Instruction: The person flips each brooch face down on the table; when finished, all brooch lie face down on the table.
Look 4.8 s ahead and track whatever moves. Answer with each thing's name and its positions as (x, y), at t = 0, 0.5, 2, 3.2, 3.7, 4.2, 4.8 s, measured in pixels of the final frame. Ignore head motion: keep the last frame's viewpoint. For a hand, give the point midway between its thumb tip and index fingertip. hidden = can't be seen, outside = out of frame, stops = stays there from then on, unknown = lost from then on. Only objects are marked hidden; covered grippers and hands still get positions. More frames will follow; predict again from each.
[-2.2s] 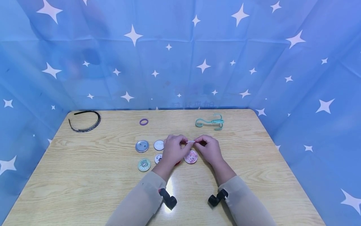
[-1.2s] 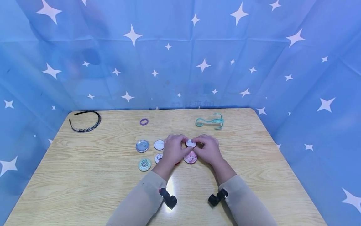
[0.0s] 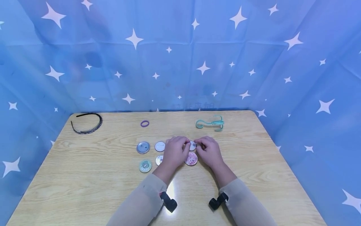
left hand: (194, 143) (193, 151) (194, 158) stops
right hand: (201, 144) (200, 148) (199, 159) (198, 157) stops

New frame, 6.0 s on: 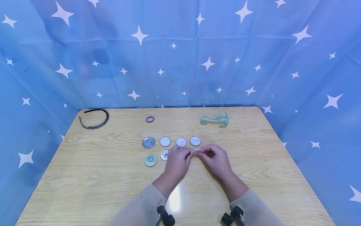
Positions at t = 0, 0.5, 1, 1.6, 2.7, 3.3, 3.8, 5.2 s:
left hand: (198, 154) (198, 154) (202, 156) (202, 155) (203, 157) (201, 157) (199, 155) (181, 155)
right hand: (204, 153) (205, 155) (205, 155) (205, 156) (203, 159) (202, 158) (202, 157) (187, 155)

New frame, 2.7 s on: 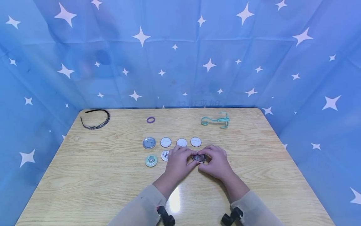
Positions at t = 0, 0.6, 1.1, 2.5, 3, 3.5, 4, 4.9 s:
left hand: (203, 158) (201, 157) (200, 156) (182, 156) stops
right hand: (203, 160) (203, 159) (203, 158) (188, 156) stops

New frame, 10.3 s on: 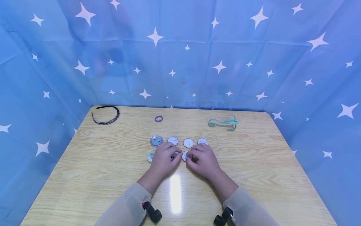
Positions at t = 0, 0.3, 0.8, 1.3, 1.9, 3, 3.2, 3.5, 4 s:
left hand: (186, 153) (185, 153) (176, 151) (176, 156) stops
right hand: (192, 158) (191, 158) (182, 155) (178, 155) stops

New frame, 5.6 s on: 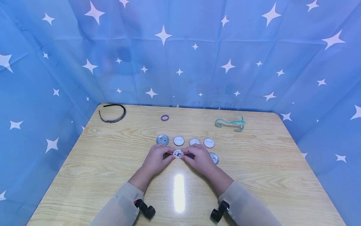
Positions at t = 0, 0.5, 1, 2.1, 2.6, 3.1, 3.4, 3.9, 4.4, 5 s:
left hand: (180, 155) (181, 156) (181, 156) (181, 156) (181, 157) (180, 155) (180, 155) (179, 153) (177, 150) (161, 154)
right hand: (185, 155) (185, 156) (186, 156) (183, 159) (183, 160) (184, 160) (184, 160) (182, 157) (175, 156) (169, 157)

